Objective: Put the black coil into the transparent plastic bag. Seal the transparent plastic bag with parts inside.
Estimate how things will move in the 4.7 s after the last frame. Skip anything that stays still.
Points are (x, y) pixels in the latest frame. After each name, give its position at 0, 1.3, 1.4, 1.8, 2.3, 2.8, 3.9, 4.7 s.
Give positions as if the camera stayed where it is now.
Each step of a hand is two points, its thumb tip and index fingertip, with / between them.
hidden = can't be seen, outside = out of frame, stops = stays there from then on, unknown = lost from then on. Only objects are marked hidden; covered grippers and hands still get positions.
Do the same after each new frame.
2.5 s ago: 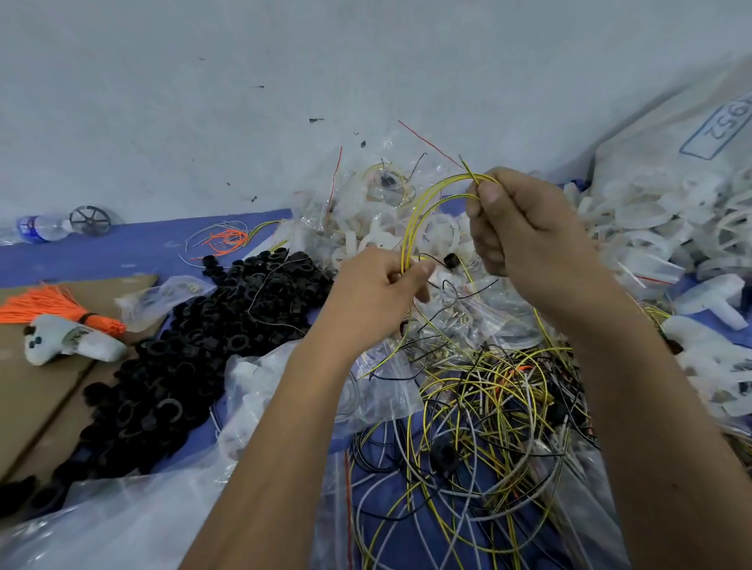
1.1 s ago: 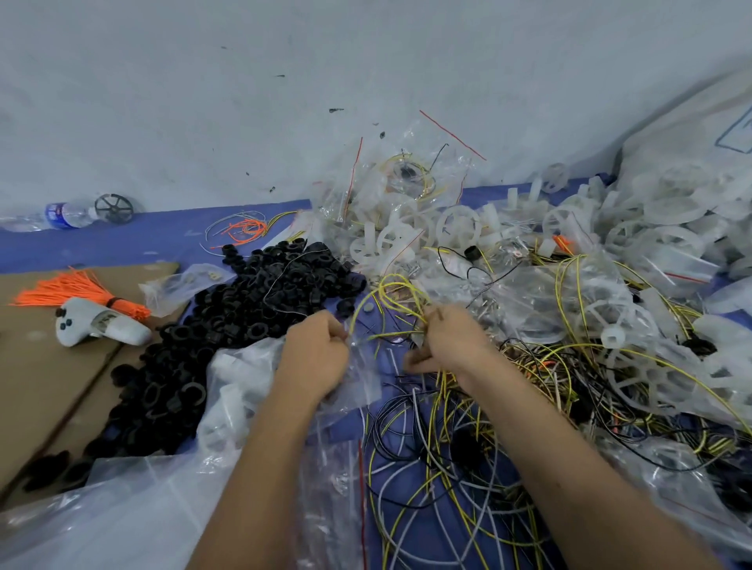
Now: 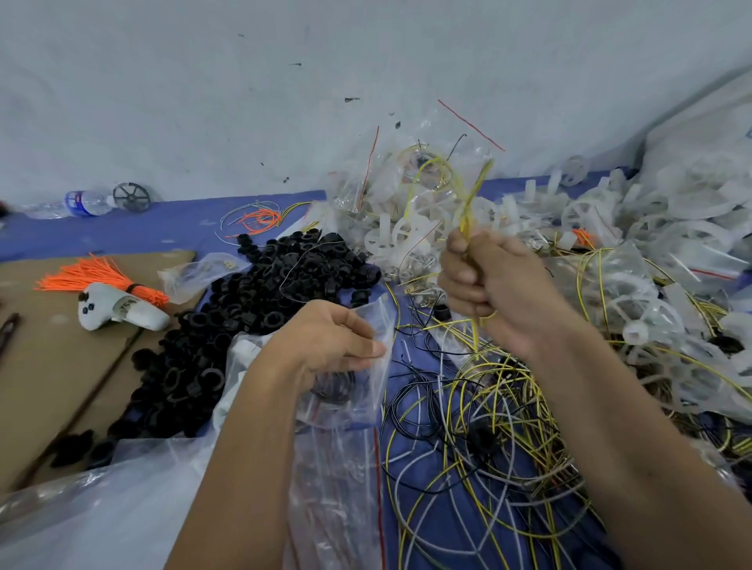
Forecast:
yellow wire coil: (469, 221) (417, 307) (414, 321) (412, 325) (401, 315) (400, 347) (352, 402) (379, 373)
clear zip bag with white wheels: (317, 376) (314, 371) (324, 372) (330, 376) (316, 382) (328, 379) (359, 397) (367, 386)
left hand: (381, 352)/(370, 339) (365, 311)/(349, 302) (387, 317)/(373, 307) (380, 329)/(376, 321) (349, 342)/(343, 324) (376, 325)/(372, 309) (459, 346)/(442, 331) (367, 355)/(373, 334)
right hand: (460, 238)/(459, 252) (452, 287)/(462, 308) (436, 299)/(453, 318) (417, 304)/(445, 326) (426, 290)/(458, 312) (416, 307)/(441, 326) (408, 372)/(406, 366) (383, 360)/(408, 372)

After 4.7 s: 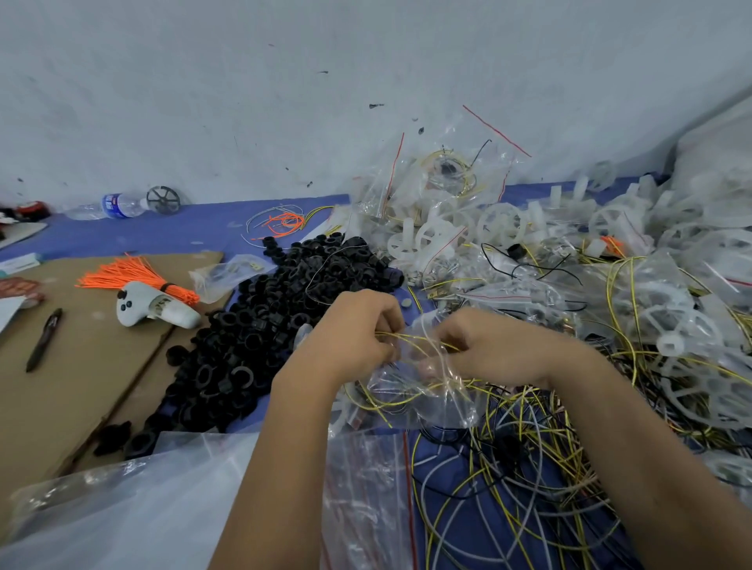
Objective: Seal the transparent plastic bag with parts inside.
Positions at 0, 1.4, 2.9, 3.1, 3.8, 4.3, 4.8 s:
yellow wire coil: (405, 376) (385, 408) (453, 356) (455, 357) (437, 382) (431, 391) (426, 397)
clear zip bag with white wheels: (397, 388) (405, 382) (456, 379) (461, 384) (453, 399) (455, 408) (455, 407)
left hand: (391, 357)/(399, 337) (467, 288)/(462, 316) (416, 304)/(404, 296) (435, 324)/(424, 312) (381, 297)/(384, 312) (440, 318)/(434, 296) (413, 300)/(400, 349)
right hand: (411, 363)/(434, 376) (416, 359)/(410, 370) (468, 272)/(475, 254) (477, 282)/(481, 294) (469, 275)/(472, 298) (463, 259)/(442, 287) (466, 262)/(455, 283)

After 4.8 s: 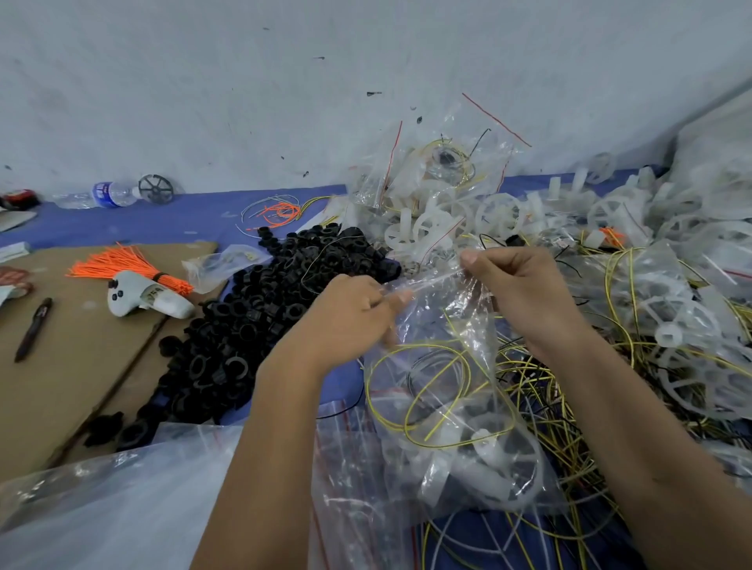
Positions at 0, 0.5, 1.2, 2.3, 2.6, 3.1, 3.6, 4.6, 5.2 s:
left hand: (411, 290)/(397, 340) (370, 287)/(370, 298) (438, 290)/(436, 295) (428, 288)/(428, 292) (429, 292)/(423, 300) (440, 291)/(434, 294) (434, 291)/(430, 297) (430, 297)/(424, 302) (428, 296)/(422, 303)
right hand: (464, 251)/(453, 272) (468, 266)/(463, 280) (453, 279)/(445, 284) (452, 281)/(450, 284) (448, 285)/(446, 287) (445, 282)/(443, 288) (443, 282)/(441, 289) (439, 295)/(439, 295) (436, 299)/(435, 295)

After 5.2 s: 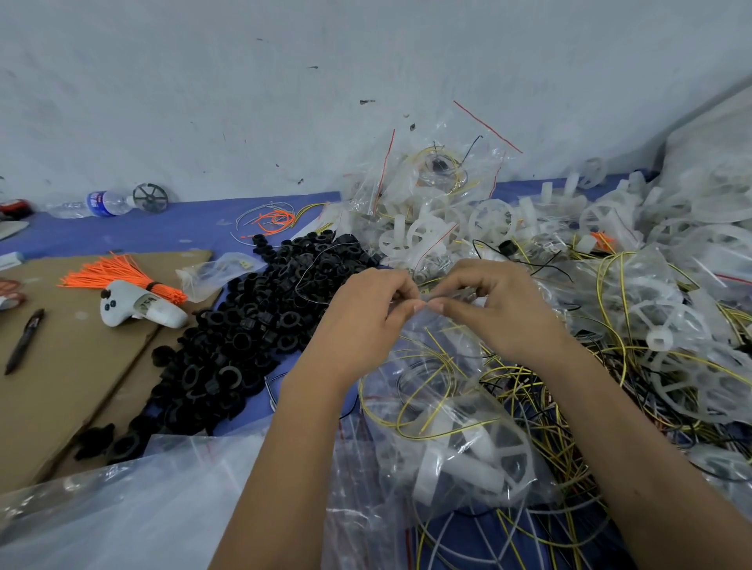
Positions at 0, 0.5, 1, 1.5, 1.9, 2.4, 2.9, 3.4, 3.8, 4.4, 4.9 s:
yellow wire coil: (416, 391) (416, 389) (419, 386) (423, 391) (427, 394) (429, 394) (430, 393) (432, 391) (427, 390) (417, 318) (383, 260)
clear zip bag with white wheels: (447, 411) (448, 411) (449, 414) (452, 417) (452, 416) (453, 418) (453, 418) (454, 417) (453, 410) (432, 333) (394, 279)
left hand: (421, 302)/(415, 310) (415, 308)/(410, 313) (409, 309)/(408, 313) (416, 310)/(412, 312) (411, 309)/(407, 311) (415, 309)/(410, 310) (407, 306)/(407, 308) (404, 304)/(403, 303) (393, 292)/(389, 297) (423, 340)/(418, 319) (411, 280)/(400, 275)
right hand: (429, 306)/(428, 302) (436, 308)/(439, 309) (432, 309)/(435, 309) (424, 312)/(424, 310) (427, 312)/(431, 312) (421, 310)/(421, 308) (420, 308)/(420, 305) (413, 310)/(415, 310) (421, 333)/(424, 317) (458, 253)/(446, 251) (410, 310)/(412, 280)

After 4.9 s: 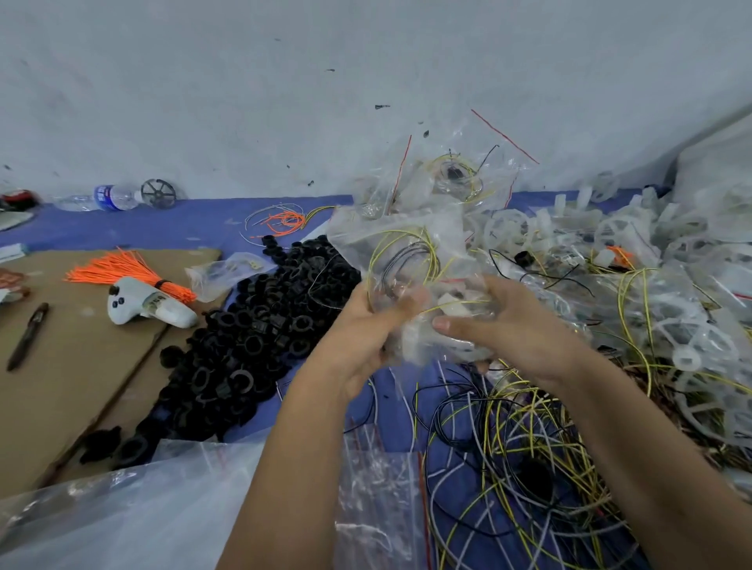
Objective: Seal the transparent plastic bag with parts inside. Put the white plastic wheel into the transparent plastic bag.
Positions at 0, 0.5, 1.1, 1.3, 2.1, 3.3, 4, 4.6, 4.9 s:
yellow wire coil: (405, 268) (418, 174) hidden hidden hidden hidden hidden hidden hidden
clear zip bag with white wheels: (417, 288) (423, 194) (440, 173) stops
clear zip bag: hidden hidden (348, 539) outside (359, 399) (366, 397) (380, 398) (373, 378) (375, 376)
left hand: (436, 289)/(420, 284) (364, 245)/(364, 255) (290, 211)/(307, 229) (291, 207)/(310, 226) (350, 265)/(343, 338) (455, 373)/(441, 365) (466, 371)/(461, 367) (389, 332)/(388, 336) (429, 326)/(419, 332)
right hand: (433, 320)/(435, 289) (439, 201)/(444, 186) (297, 447)/(323, 419) (288, 514)/(263, 447) (372, 361)/(376, 368) (435, 349)/(454, 368) (432, 332)/(450, 363) (470, 351)/(481, 355) (429, 319)/(463, 335)

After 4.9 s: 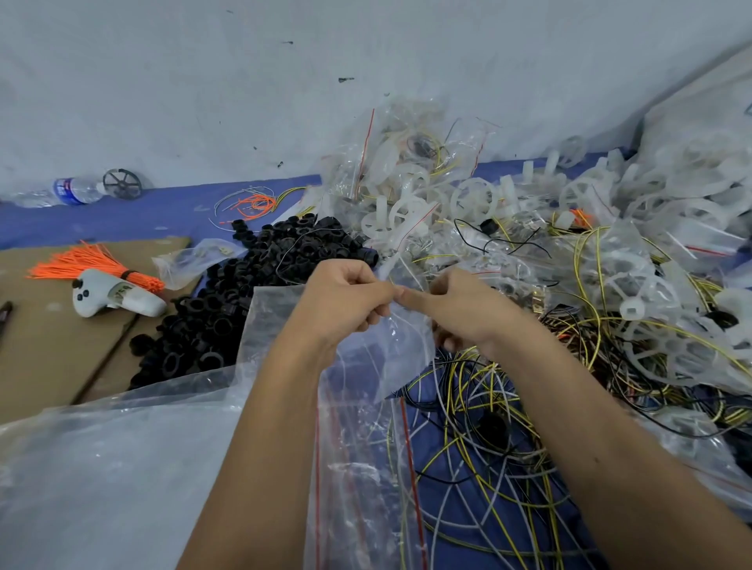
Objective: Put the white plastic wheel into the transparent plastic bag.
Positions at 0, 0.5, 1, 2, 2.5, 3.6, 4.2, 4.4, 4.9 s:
clear zip bag: (338, 347) (334, 335) (370, 350) (366, 353) (363, 356) (318, 317) (311, 313) (321, 312) (367, 339)
small clear packet of parts: hidden hidden (480, 283) (473, 279) (476, 254) (411, 286) (398, 335) (395, 340) (374, 350)
left hand: (390, 296)/(378, 301) (320, 297)/(308, 302) (403, 299)/(396, 304) (406, 304)/(396, 309) (394, 304)/(392, 305) (400, 285)/(398, 284) (438, 285)/(433, 282) (443, 286)/(438, 282) (440, 270)/(428, 271)
right hand: (391, 289)/(425, 303) (405, 326)/(422, 304) (491, 304)/(510, 273) (491, 278)/(488, 275) (479, 249)/(457, 222) (412, 311)/(400, 295) (404, 321)/(408, 333) (399, 326)/(411, 346) (391, 350)/(401, 338)

